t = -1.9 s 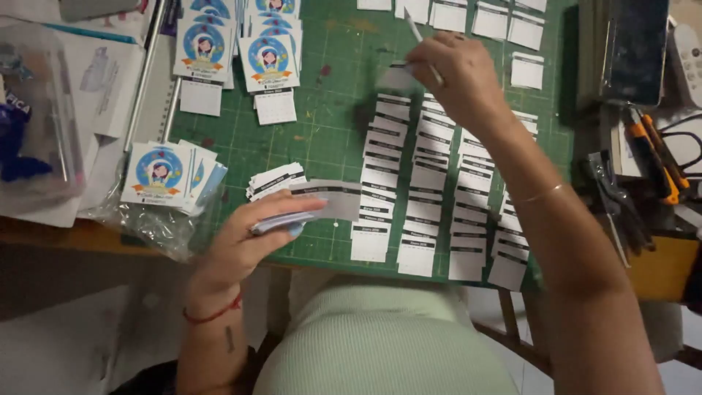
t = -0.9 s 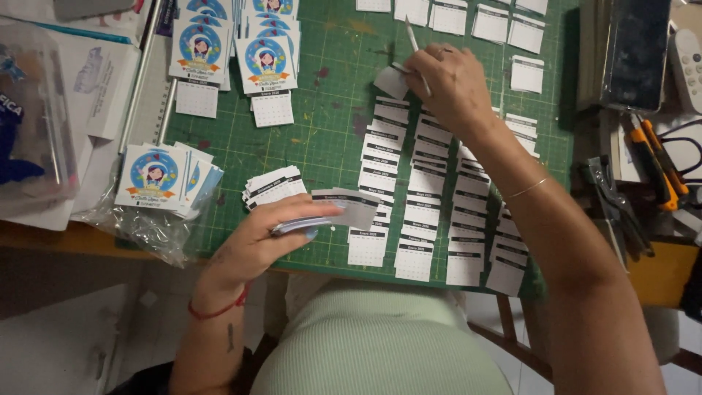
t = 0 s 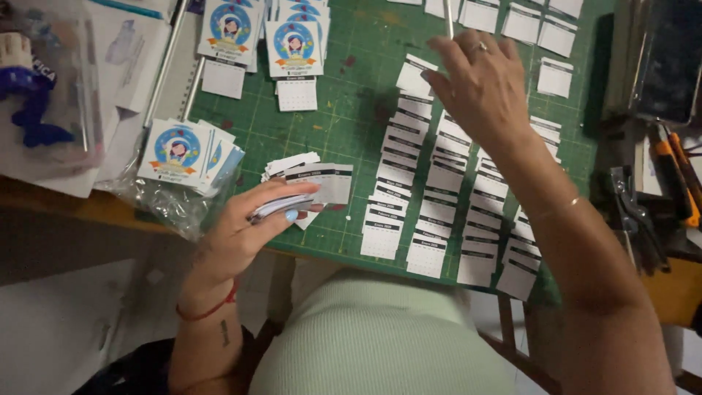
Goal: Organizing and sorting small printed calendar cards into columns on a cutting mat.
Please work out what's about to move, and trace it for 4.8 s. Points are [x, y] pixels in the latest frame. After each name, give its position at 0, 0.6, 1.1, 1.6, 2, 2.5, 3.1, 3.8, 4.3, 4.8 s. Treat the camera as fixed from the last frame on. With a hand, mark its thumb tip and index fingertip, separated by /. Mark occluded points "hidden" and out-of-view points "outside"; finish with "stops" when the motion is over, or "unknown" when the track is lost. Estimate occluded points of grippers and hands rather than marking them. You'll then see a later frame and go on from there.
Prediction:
silver craft knife: [449, 20] [340, 100] [278, 112] [255, 119] [241, 109] [210, 112] [255, 126] [282, 134] [274, 138] [387, 142]
loose stack of calendar cards: [285, 204] [254, 185] [280, 193] [269, 192] [258, 179] [235, 172] [266, 186] [288, 194] [288, 193] [304, 191]
left hand: [290, 212]/[315, 189] [265, 187]/[283, 156] [267, 171]/[292, 165] [287, 183]/[299, 167] [286, 185]/[295, 173] [255, 160]/[265, 133] [287, 193]/[267, 147] [280, 203]/[249, 157] [262, 196]/[263, 163] [321, 226]/[290, 154]
right hand: [430, 71]/[436, 40] [337, 143]/[338, 136] [284, 176]/[284, 153] [285, 196]/[251, 157] [270, 208]/[241, 145] [246, 162]/[205, 139] [275, 197]/[252, 156] [315, 224]/[273, 157] [310, 213]/[261, 153] [391, 200]/[369, 158]

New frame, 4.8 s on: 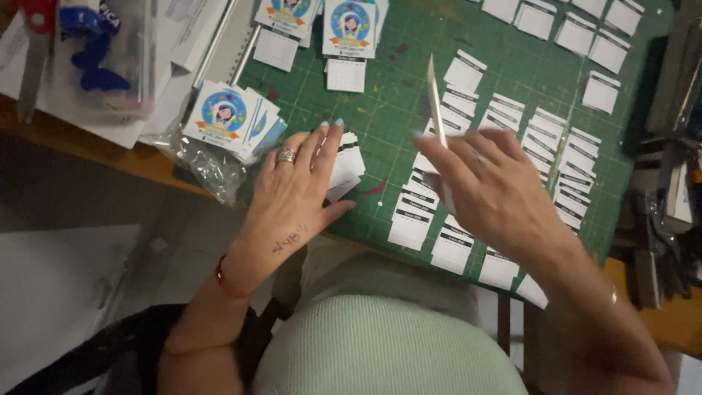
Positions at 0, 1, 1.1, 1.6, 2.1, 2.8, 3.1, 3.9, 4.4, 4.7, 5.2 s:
silver craft knife: [439, 123] [558, 32] [557, 29] [606, 51] [553, 23] [536, 20] [539, 20] [565, 31] [567, 168] [559, 226] [536, 240]
set of monthly calendar cards: [423, 181] [423, 181] [423, 181] [423, 181] [423, 181] [423, 181] [423, 181] [423, 162] stops
left hand: [353, 203]/[337, 125] [434, 157]/[454, 98] [442, 134]/[460, 73] [432, 80]/[473, 46] [431, 82]/[454, 65] [435, 81]/[446, 65] [449, 55]/[452, 41] [462, 59]/[458, 62] [462, 67]/[461, 71] [452, 71]/[453, 78] [450, 83]/[453, 82]
right hand: [431, 183]/[419, 137] [575, 17]/[568, 25] [579, 13]/[571, 20] [638, 37]/[619, 45] [582, 8]/[574, 15] [559, 3]/[555, 11] outside/[559, 11] [603, 13]/[594, 14] [586, 179]/[578, 169] [580, 244]/[575, 231] [558, 260]/[555, 245]

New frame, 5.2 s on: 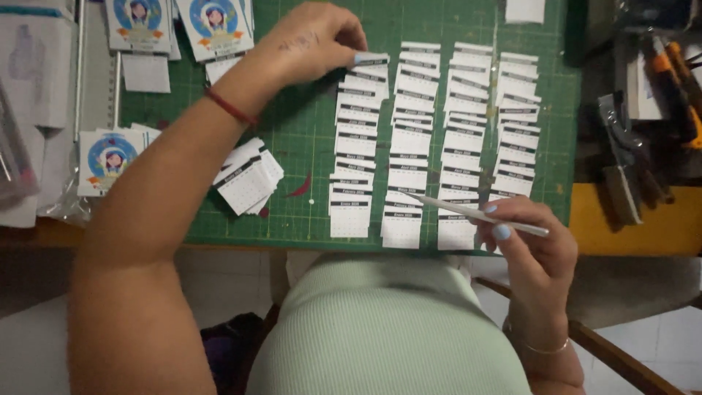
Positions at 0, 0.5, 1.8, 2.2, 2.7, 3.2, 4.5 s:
silver craft knife: [475, 213] [453, 236] [414, 188] [416, 193] [411, 206] [410, 207] [388, 261]
set of monthly calendar cards: [356, 148] [357, 156] [358, 168] [357, 171] [356, 176] [355, 178] [354, 190]
left hand: [356, 57]/[360, 55] [348, 75]/[356, 72] [344, 100]/[359, 100] [347, 106]/[359, 106] [351, 119]/[359, 119] [346, 122]/[355, 124] [340, 153]/[352, 150]
right hand: [501, 229]/[494, 214] [469, 249]/[458, 239] [420, 205]/[414, 189] [427, 211]/[417, 194] [422, 222]/[412, 206] [420, 225]/[411, 208] [411, 278]/[391, 273]

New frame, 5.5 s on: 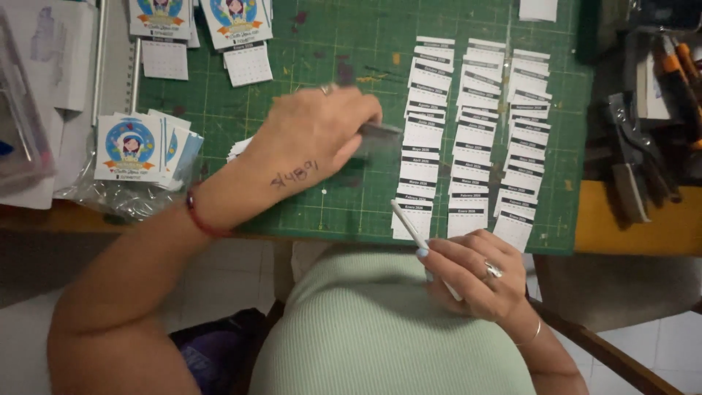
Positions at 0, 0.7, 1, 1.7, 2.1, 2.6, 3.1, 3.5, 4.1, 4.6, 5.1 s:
silver craft knife: [421, 244] [395, 169] [411, 168] [395, 165] [403, 167] [494, 189] [508, 192] [514, 192] [535, 168] outside outside
set of monthly calendar cards: [378, 131] [376, 123] [373, 126] [374, 129] [378, 132] outside outside stops
left hand: [355, 138]/[371, 116] [350, 134]/[365, 110] [351, 134]/[363, 112] [352, 131]/[358, 119] [351, 113]/[346, 125] outside outside outside [411, 9]/[418, 6] [417, 52]/[421, 29] [416, 54]/[429, 31]
right hand: [434, 266]/[417, 257] [398, 206]/[387, 188] [415, 202]/[399, 186] [402, 208]/[387, 190] [408, 207]/[396, 191] [502, 219]/[496, 212] [511, 220]/[507, 213] [519, 220]/[513, 212] [556, 192]/[564, 181] outside outside

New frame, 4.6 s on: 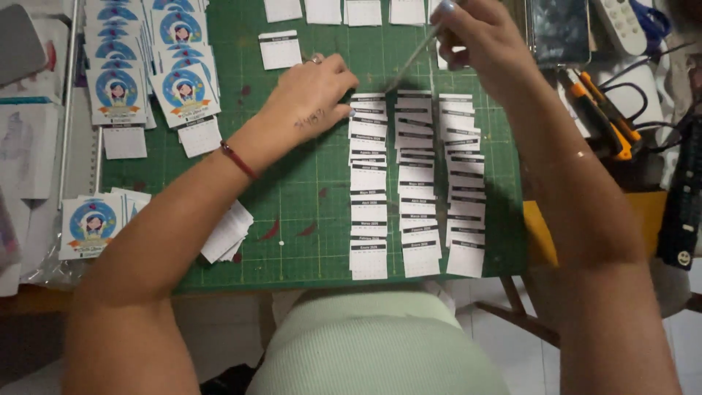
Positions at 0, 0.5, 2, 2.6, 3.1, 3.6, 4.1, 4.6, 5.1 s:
silver craft knife: [419, 49] [404, 41] [482, 95] [465, 240] [425, 273] [415, 287] [414, 284] [429, 279] [387, 229]
set of monthly calendar cards: [369, 187] [369, 187] [368, 186] [369, 197] [368, 210] [369, 224] [374, 238] [373, 189] [363, 194]
left hand: [350, 106]/[351, 86] [349, 108]/[358, 88] [366, 110]/[372, 113] [368, 135]/[377, 133] [362, 156]/[376, 158] [366, 185]/[378, 183] [362, 234]/[379, 210] [349, 183]/[368, 176] [343, 191]/[354, 189]
right hand: [443, 11]/[434, 26] [420, 3]/[419, 18] [512, 61]/[506, 75] [491, 247]/[479, 243] [443, 285]/[437, 283] [429, 302]/[425, 299] [427, 310]/[420, 299] [439, 304]/[431, 300] [403, 295]/[384, 268]

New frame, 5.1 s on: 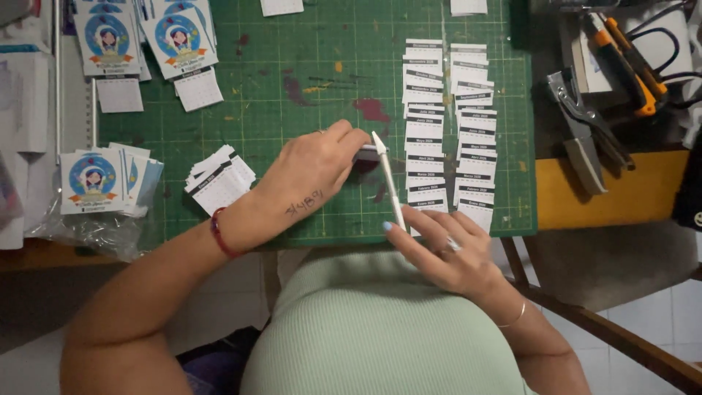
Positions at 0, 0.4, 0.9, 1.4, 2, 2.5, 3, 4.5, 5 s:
silver craft knife: [392, 189] [400, 198] [387, 201] [387, 187] [426, 197] [441, 199] [504, 192] hidden hidden
set of monthly calendar cards: [367, 154] [370, 154] [368, 153] [366, 156] [347, 58] [341, 5] hidden outside outside
left hand: [346, 152]/[358, 150] [345, 154]/[358, 150] [348, 157]/[360, 150] [351, 156]/[357, 153] [337, 55]/[340, 57] outside [347, 18]/[369, 5] [407, 70]/[413, 51] [423, 41]/[428, 39]
right hand: [408, 256]/[389, 229] [403, 240]/[387, 224] [394, 242]/[376, 224] [397, 247]/[379, 226] [426, 226]/[425, 220] [441, 229]/[440, 222] [513, 220]/[514, 212] unknown

